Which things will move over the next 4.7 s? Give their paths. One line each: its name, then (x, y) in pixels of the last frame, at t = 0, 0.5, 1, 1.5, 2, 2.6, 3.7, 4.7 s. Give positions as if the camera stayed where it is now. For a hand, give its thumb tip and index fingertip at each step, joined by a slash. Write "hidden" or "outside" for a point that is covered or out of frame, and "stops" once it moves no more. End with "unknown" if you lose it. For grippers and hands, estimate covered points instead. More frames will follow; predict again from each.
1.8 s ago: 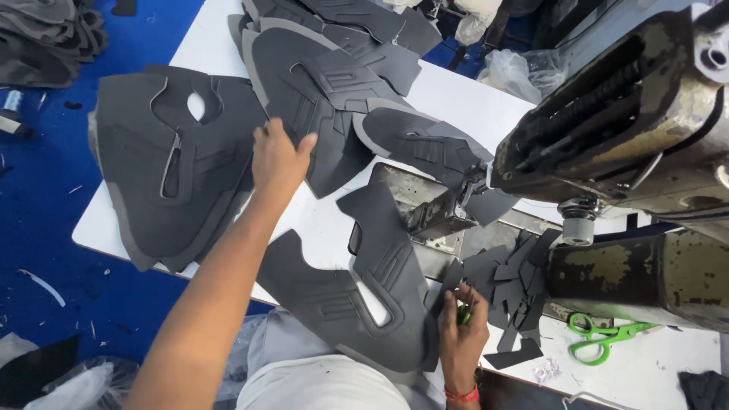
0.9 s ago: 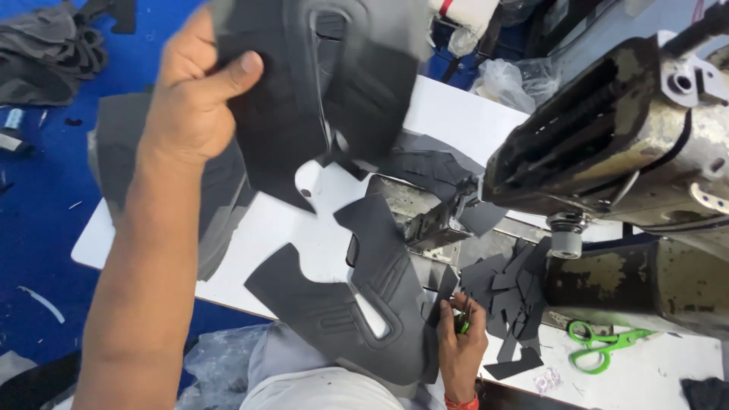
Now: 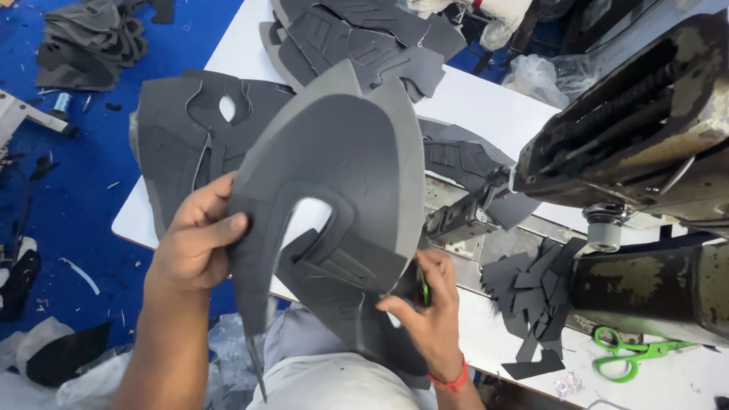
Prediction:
dark grey shoe upper with light edge: (328, 186) (383, 259) (370, 239) (357, 233) (356, 229) (353, 235) stops
small green thread snips: (424, 288) (491, 305) (438, 304) (407, 302) (405, 303) (402, 306) (396, 311) (408, 296)
left hand: (244, 218)/(266, 179) (352, 237)/(335, 205) (348, 202)/(355, 176) (348, 183)/(355, 150) (354, 167)/(350, 150) (353, 161)/(352, 155) (358, 171)/(355, 161) (358, 182)/(359, 172)
right hand: (377, 301)/(412, 259) (465, 295)/(461, 296) (417, 301)/(418, 311) (383, 300)/(385, 305) (384, 301)/(387, 311) (377, 306)/(382, 318) (373, 314)/(374, 324) (386, 299)/(393, 314)

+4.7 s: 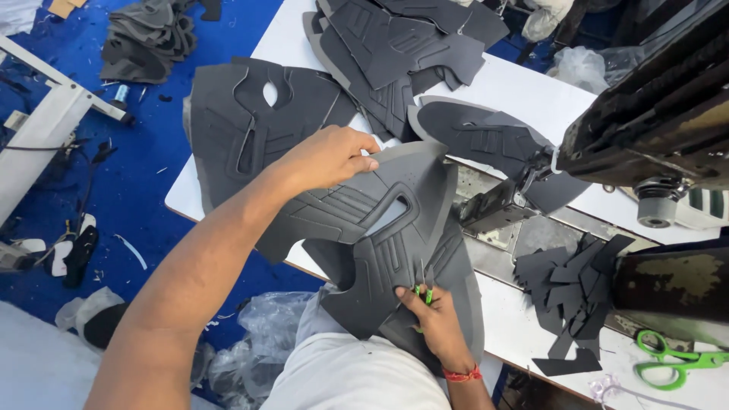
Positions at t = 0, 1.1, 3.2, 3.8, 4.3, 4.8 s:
dark grey shoe upper with light edge: (374, 230) (380, 231) hidden (369, 41) stops
dark grey shoe upper with light edge: (449, 279) (449, 279) (449, 279) (399, 285) (436, 278) (428, 280)
small green thread snips: (425, 289) (430, 291) (457, 336) (487, 314) (544, 329) (495, 296)
small dark fabric patch: hidden hidden (421, 307) (461, 286) (501, 292) (462, 260)
left hand: (375, 165)/(377, 157) (375, 196)/(386, 152) unknown
right hand: (402, 291)/(409, 308) (408, 292)/(413, 307) (434, 330)/(428, 321) (461, 301)/(460, 300) (499, 309)/(516, 296) (458, 284)/(476, 271)

